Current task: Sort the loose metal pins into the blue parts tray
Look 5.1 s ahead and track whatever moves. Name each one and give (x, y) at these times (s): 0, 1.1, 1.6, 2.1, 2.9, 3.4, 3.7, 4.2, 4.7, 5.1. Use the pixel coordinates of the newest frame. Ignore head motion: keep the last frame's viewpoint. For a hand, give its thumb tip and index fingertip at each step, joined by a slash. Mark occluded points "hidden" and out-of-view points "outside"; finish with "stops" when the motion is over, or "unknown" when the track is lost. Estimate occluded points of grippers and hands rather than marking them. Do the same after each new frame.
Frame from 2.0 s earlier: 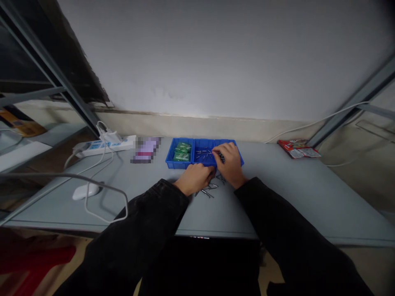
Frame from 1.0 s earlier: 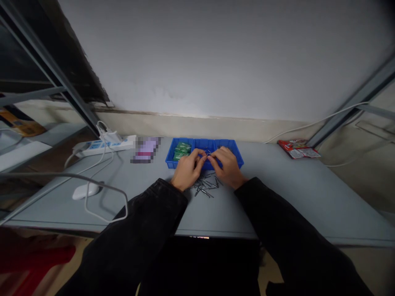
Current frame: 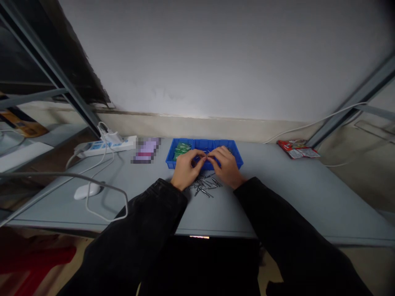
metal pin: hidden hidden hidden hidden hidden hidden hidden hidden (210, 169) (208, 159)
left hand: (206, 158)/(207, 157) (206, 160)/(207, 161) (205, 160)/(206, 161) (205, 160)/(207, 160) (206, 160)/(206, 159) (205, 159)/(204, 160) (202, 156)/(202, 158) (212, 177)/(210, 176) (210, 172)/(210, 173) (206, 161)/(206, 159)
right hand: (210, 158)/(207, 160) (210, 158)/(208, 162) (209, 159)/(206, 161) (210, 158)/(208, 161) (211, 156)/(210, 161) (213, 153)/(213, 159) (214, 153)/(213, 158) (213, 152)/(212, 149) (212, 153)/(211, 157) (210, 155)/(213, 162)

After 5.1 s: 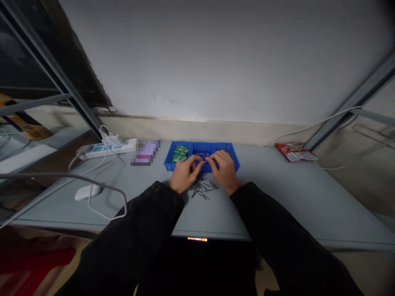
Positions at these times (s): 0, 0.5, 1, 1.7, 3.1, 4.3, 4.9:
left hand: (203, 163)/(203, 161) (204, 165)/(204, 163) (201, 162)/(202, 161) (202, 163)/(203, 163) (203, 166)/(203, 169) (202, 164)/(202, 167) (202, 164)/(202, 166)
right hand: (207, 158)/(210, 164) (205, 161)/(207, 166) (204, 164)/(201, 164) (207, 160)/(207, 165) (206, 161)/(206, 166) (207, 162)/(204, 163) (207, 162)/(204, 163)

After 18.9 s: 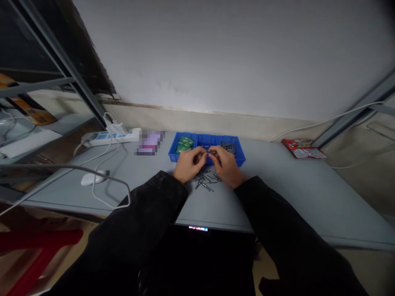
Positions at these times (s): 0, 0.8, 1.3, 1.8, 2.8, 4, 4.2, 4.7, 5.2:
left hand: (207, 155)/(207, 157) (207, 156)/(207, 157) (208, 156)/(207, 157) (207, 154)/(207, 155) (211, 170)/(208, 170) (207, 153)/(207, 154) (207, 154)/(208, 154) (211, 157)/(208, 157) (207, 152)/(205, 154)
right hand: (211, 155)/(208, 154) (211, 154)/(210, 155) (211, 154)/(209, 156) (216, 149)/(214, 152) (217, 148)/(213, 149) (206, 158)/(205, 161) (207, 158)/(205, 161) (208, 159)/(206, 161) (212, 153)/(208, 155)

